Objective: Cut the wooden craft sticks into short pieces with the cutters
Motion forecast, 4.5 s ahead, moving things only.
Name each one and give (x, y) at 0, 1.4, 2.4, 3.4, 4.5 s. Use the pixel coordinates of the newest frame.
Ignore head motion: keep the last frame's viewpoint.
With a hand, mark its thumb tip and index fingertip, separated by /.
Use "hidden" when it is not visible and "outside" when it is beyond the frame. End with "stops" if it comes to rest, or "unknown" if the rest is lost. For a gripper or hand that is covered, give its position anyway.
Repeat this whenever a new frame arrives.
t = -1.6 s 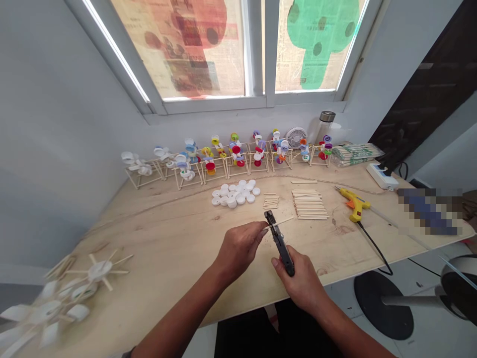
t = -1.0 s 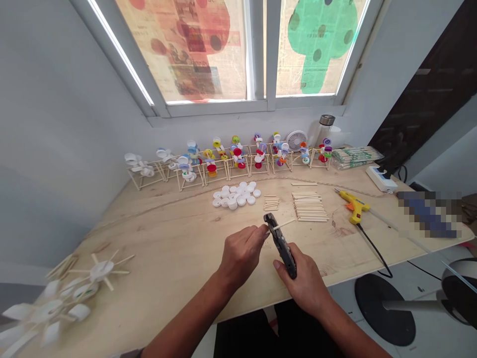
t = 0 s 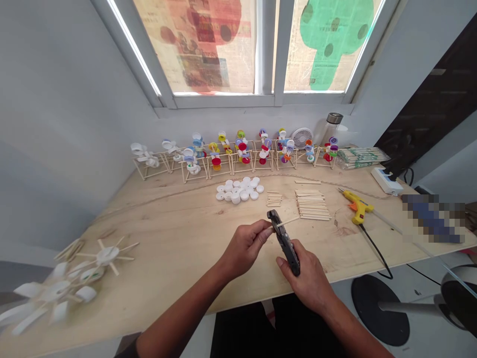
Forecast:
black hand cutters: (285, 244) (284, 243) (283, 240) (317, 243) (323, 244)
short wooden stick piece: hidden hidden hidden (282, 224) (276, 203)
left hand: (271, 231)/(276, 237) (269, 231)/(269, 238) (270, 227)/(273, 232) (277, 225)/(280, 225) (279, 214)/(280, 217)
right hand: (281, 260)/(285, 257) (279, 259)/(286, 265) (278, 257)/(283, 261) (303, 245)/(301, 248) (310, 246)/(305, 247)

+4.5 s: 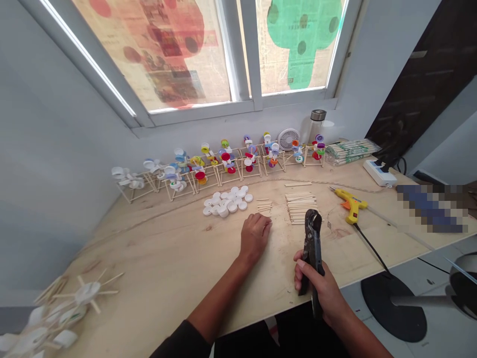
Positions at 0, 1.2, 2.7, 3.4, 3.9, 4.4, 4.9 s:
black hand cutters: (312, 255) (315, 247) (300, 244) (288, 283) (281, 289) (277, 289) (279, 282)
wooden craft stick: hidden (280, 250) (270, 267) (261, 265) (267, 275) (266, 273) (262, 268)
left hand: (268, 224)/(270, 226) (280, 253)/(278, 259) (272, 272)/(269, 275) (254, 276)/(257, 284) (254, 288)/(256, 302) (249, 285)/(254, 298) (253, 275)/(252, 289)
right hand: (298, 259)/(294, 260) (298, 258)/(296, 250) (280, 261)/(282, 255) (281, 311)/(280, 299) (278, 310)/(279, 302) (274, 307)/(280, 306) (271, 304)/(276, 304)

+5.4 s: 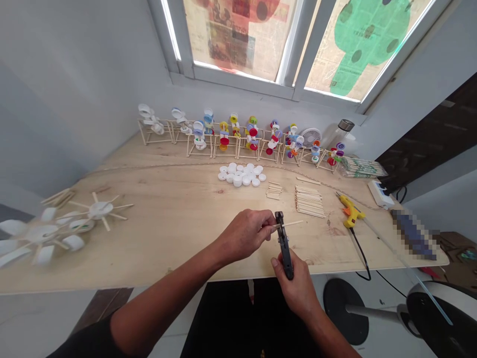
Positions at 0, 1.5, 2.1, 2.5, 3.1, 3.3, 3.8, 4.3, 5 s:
black hand cutters: (285, 247) (283, 247) (282, 252) (279, 256) (280, 256) (280, 255) (276, 258) stops
wooden craft stick: (284, 225) (280, 224) (278, 227) (276, 231) (276, 232) (274, 232) (272, 234) stops
left hand: (274, 228)/(273, 236) (271, 231)/(275, 227) (267, 235)/(275, 232) (265, 237)/(271, 236) (266, 239)/(270, 238) (265, 237)/(268, 240) (260, 243)/(268, 236) (261, 241)/(266, 240) (261, 242)/(265, 243)
right hand: (273, 260)/(279, 269) (270, 266)/(272, 271) (268, 272)/(269, 276) (264, 281)/(267, 283) (268, 277)/(269, 273) (270, 275)/(271, 267) (265, 282)/(265, 275) (265, 284)/(264, 276) (269, 278)/(269, 270)

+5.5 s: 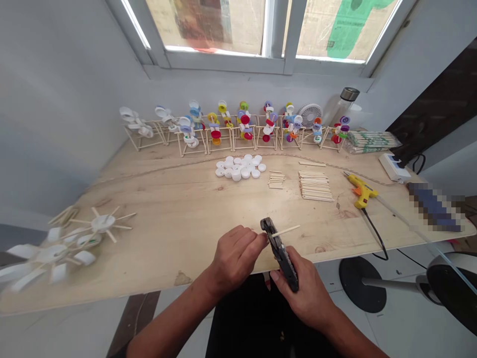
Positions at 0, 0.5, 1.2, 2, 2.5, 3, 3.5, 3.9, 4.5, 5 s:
black hand cutters: (280, 255) (280, 255) (279, 254) (279, 250) stops
wooden craft stick: (276, 235) (275, 234) (274, 232) (272, 230) stops
left hand: (261, 244)/(267, 239) (261, 243)/(267, 239) (260, 243)/(266, 238) (259, 238)/(265, 232) (262, 238)/(266, 239) stops
right hand: (275, 274)/(277, 267) (274, 274)/(276, 269) (271, 270)/(276, 275) (275, 264)/(277, 257) (276, 269)/(278, 261) (277, 271)/(279, 264) (276, 268)/(284, 269) (274, 262)/(282, 269) (275, 267)/(279, 266) (275, 267)/(278, 265)

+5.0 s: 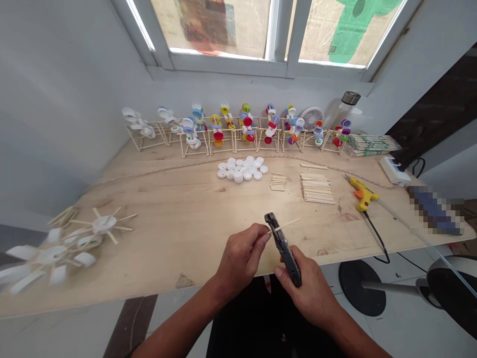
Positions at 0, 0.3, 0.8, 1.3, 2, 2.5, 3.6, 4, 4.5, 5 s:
black hand cutters: (284, 251) (284, 251) (283, 247) (281, 241) (283, 240) (284, 242) (281, 238) (280, 235) (278, 233) (279, 226)
wooden craft stick: (275, 230) (277, 229) (275, 225) (273, 221) (276, 221) (280, 222) (275, 219) (274, 216) (273, 212) (257, 216)
left hand: (267, 238)/(271, 240) (267, 237)/(272, 241) (267, 235)/(272, 234) (263, 230)/(268, 223) (264, 231)/(272, 223) (266, 234)/(275, 224) (265, 227)/(271, 220) (264, 223)/(270, 217) (263, 219)/(270, 212) (255, 218)/(260, 213)
right hand: (279, 270)/(282, 267) (278, 271)/(281, 267) (277, 264)/(283, 270) (275, 255)/(281, 262) (277, 257)/(281, 256) (278, 259)/(281, 254) (275, 251)/(278, 256) (276, 248)/(279, 253) (277, 246)/(278, 250) (276, 241)/(281, 248)

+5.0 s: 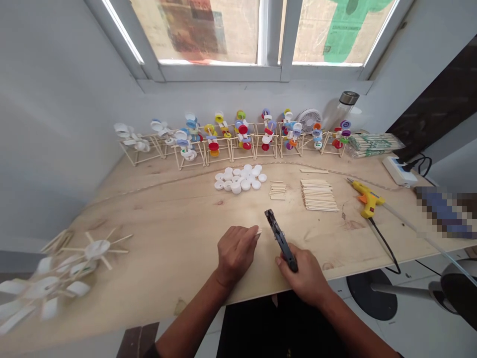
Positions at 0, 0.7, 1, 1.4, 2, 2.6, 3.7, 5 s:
black hand cutters: (282, 242) (379, 262) (370, 259) (368, 257) (348, 252) (346, 248) stops
wooden craft stick: (257, 235) hidden hidden hidden hidden hidden hidden (281, 221)
short wooden stick piece: hidden (330, 234) (324, 235) (330, 233) (282, 200) stops
left hand: (256, 237)/(260, 231) (327, 236)/(327, 239) (317, 232)/(316, 234) (326, 234)/(325, 236) (282, 203)/(279, 205) (283, 201)/(281, 204) (267, 207)/(269, 207) (284, 214)/(282, 218)
right hand: (279, 260)/(284, 266) (357, 267)/(351, 265) (352, 265)/(345, 264) (350, 263)/(343, 261) (333, 257)/(325, 257) stops

